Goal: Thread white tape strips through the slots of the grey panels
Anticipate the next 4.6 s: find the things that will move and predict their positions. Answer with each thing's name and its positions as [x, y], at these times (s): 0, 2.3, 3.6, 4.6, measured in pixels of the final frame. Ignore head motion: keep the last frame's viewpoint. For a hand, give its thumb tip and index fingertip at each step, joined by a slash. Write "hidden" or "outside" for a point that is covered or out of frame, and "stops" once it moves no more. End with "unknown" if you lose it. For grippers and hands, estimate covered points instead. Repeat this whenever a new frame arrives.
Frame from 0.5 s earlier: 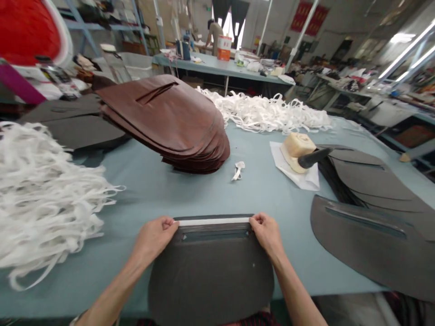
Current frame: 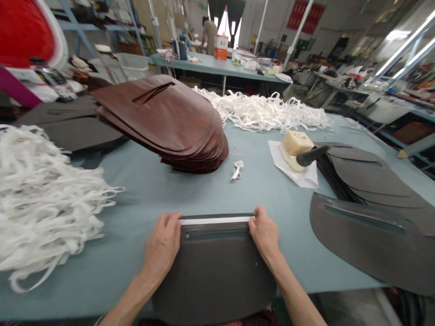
grey slotted panel with brown leather face: [215, 270] [173, 264] [176, 277] [176, 277]
white tape strip: [215, 220] [195, 225] [208, 223] [208, 223]
left hand: [182, 226]/[183, 218] [132, 241]/[146, 226] [180, 258]/[184, 270] [172, 243]/[172, 249]
right hand: [253, 219]/[251, 214] [210, 223]/[209, 221] [239, 241]/[240, 246] [243, 242]/[246, 248]

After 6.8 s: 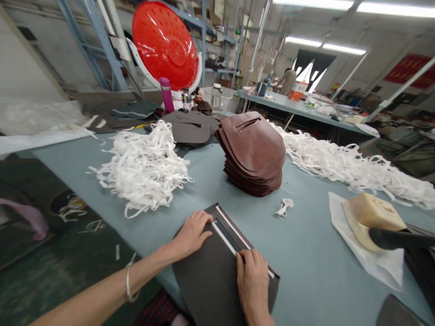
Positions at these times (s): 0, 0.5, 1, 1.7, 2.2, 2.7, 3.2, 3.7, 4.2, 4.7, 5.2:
grey slotted panel with brown leather face: [221, 272] [221, 272] [221, 272] [221, 272] [221, 272] [221, 272] [221, 272] [222, 276] [248, 280] [241, 268] [239, 277]
white tape strip: [241, 238] [241, 238] [241, 238] [241, 238] [241, 238] [241, 238] [241, 238] [241, 238] outside [209, 290] [226, 274]
white tape strip: [226, 240] [237, 266] [231, 255] [229, 247] [242, 264] [240, 265] [241, 258] [244, 259] [262, 305] [236, 285] [234, 258]
left hand: [210, 229]/[213, 221] [209, 234]/[219, 228] [210, 236]/[220, 230] [211, 239]/[220, 233] [220, 253]/[230, 246] [229, 271]/[238, 263] [223, 263]/[231, 252] [228, 285]/[240, 263] [220, 259]/[241, 254] [226, 239]/[238, 239] [177, 187]/[185, 174]
right hand: [242, 254]/[240, 260] [221, 237]/[215, 231] [259, 300]/[249, 286] [235, 269]/[230, 256] [259, 305]/[252, 287] [259, 305]/[251, 286] [260, 306]/[251, 292] [264, 307]/[254, 288] [229, 304]/[222, 304] [249, 241]/[243, 238] [188, 174]/[191, 182]

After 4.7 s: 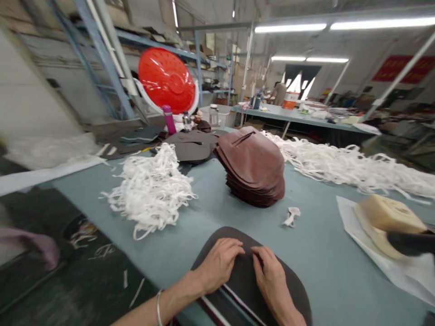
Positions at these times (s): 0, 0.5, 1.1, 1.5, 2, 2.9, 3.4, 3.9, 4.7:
grey slotted panel with brown leather face: [248, 285] [245, 264] stops
white tape strip: [219, 315] [234, 292] stops
white tape strip: [243, 305] [240, 273] stops
white tape strip: hidden [189, 196] [236, 244] [263, 253] [245, 291] [236, 285] stops
left hand: [232, 255]/[244, 255] [180, 206]/[187, 192] [225, 224]/[229, 211] [260, 285]/[260, 251] [222, 267]/[221, 274] [202, 260]/[203, 264] [207, 257]/[205, 258] [202, 263]/[203, 264] [203, 262]/[205, 262]
right hand: [255, 256]/[250, 253] [190, 192]/[193, 199] [251, 240]/[253, 245] [266, 249]/[269, 255] [273, 308]/[274, 319] [272, 309]/[275, 324] [272, 310]/[275, 323] [273, 312]/outside [274, 310]/outside

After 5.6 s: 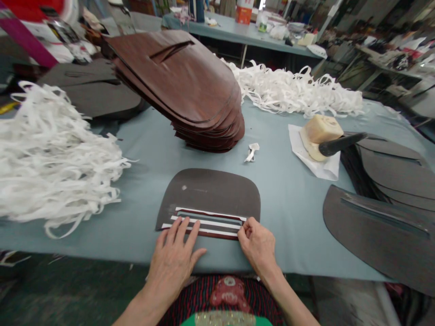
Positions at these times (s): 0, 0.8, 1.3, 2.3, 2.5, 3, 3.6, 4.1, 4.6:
white tape strip: [207, 223] [207, 223] [212, 222] [196, 221] [217, 228] [226, 236] [208, 228] [208, 227] [212, 228]
left hand: [200, 245]/[200, 221] [211, 236]/[208, 214] [214, 235]/[210, 214] [175, 223]/[175, 210] [173, 223]/[177, 210] [179, 229]/[186, 218] [178, 229]/[187, 218] [180, 229]/[188, 218] [204, 235]/[211, 220]
right hand: [246, 228]/[246, 233] [221, 226]/[211, 214] [224, 226]/[216, 217] [208, 217]/[207, 223] [190, 216]/[182, 218] [200, 229]/[194, 222] [234, 239]/[229, 239] [231, 246]/[224, 234] [228, 237]/[218, 224]

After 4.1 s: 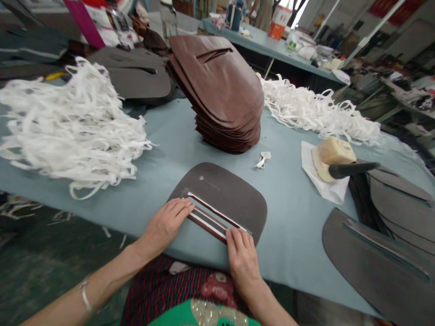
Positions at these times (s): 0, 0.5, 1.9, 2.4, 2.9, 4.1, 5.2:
grey slotted panel with brown leather face: [219, 203] [219, 203] hidden [233, 80] [219, 76] stops
grey slotted panel: [381, 267] [381, 267] [381, 267] [381, 267] outside [234, 243] [223, 221]
left hand: [186, 216]/[195, 208] [207, 226]/[216, 214] unknown
right hand: [230, 243]/[225, 230] [228, 234]/[221, 220] unknown

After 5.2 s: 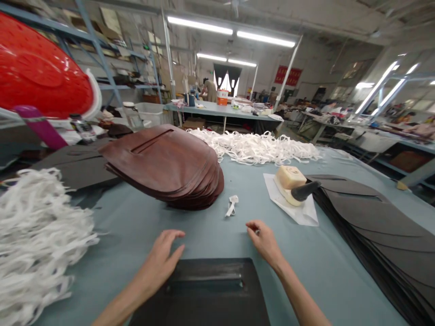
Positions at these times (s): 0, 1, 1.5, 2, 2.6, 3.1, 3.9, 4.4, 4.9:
small bunch of white tape: [232, 206] [262, 222] [233, 202] [235, 196] stops
white tape strip: hidden [267, 219] [298, 239] [268, 229] [171, 227] [155, 290] [203, 319] [195, 292] [202, 271]
left hand: [181, 247]/[184, 237] [267, 222]/[264, 225] [242, 196]/[238, 201] [268, 221]/[269, 221] [176, 210]/[174, 210] [169, 245]/[172, 243] [194, 324]/[194, 320] [161, 289]/[161, 297] [165, 271]/[166, 279]
right hand: [249, 231]/[247, 227] [268, 221]/[265, 220] [303, 218]/[302, 225] [269, 222]/[265, 228] [245, 245]/[243, 246] [263, 236]/[260, 242] [210, 310]/[216, 319] [228, 288]/[238, 298] [236, 268]/[237, 276]

